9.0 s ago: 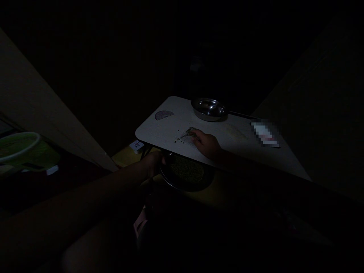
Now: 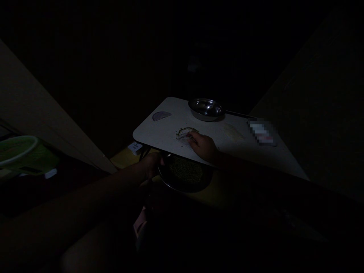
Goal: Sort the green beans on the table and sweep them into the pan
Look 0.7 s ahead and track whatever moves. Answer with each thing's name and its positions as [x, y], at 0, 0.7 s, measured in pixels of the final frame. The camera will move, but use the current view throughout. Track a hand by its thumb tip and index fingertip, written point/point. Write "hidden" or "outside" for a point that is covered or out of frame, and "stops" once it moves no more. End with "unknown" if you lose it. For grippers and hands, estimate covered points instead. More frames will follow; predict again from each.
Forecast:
clear plastic protractor: [184, 138] [176, 145]
right hand: [189, 141]/[187, 135] [182, 146]/[178, 141]

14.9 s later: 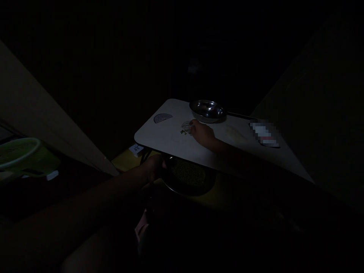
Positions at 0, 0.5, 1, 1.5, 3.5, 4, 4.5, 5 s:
clear plastic protractor: [187, 127] [180, 132] [189, 133] [188, 140] [184, 143] [187, 142] [198, 145] [194, 148]
loose green beans: [186, 131] [184, 136] [181, 141] [191, 132] [195, 134] stops
right hand: [190, 128]/[190, 125] [186, 133]/[183, 129] [194, 136]/[192, 131] [194, 143]/[191, 138] [191, 145]/[187, 141] [193, 145]/[190, 141] [205, 146]/[201, 142] [200, 150]/[196, 146]

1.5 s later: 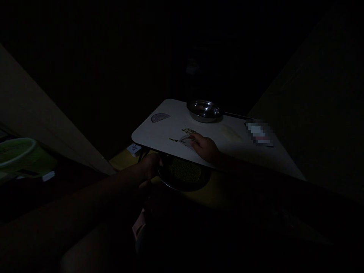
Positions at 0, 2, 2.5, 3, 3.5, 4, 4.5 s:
clear plastic protractor: [185, 140] [182, 142] [184, 142] [194, 144] [191, 148] [193, 138] [191, 142]
right hand: [191, 142]/[188, 138] [188, 145]/[184, 140] [190, 144]/[187, 140] [201, 146]/[198, 141] [197, 149]/[193, 145] [199, 141]/[196, 136] [197, 144]/[192, 140]

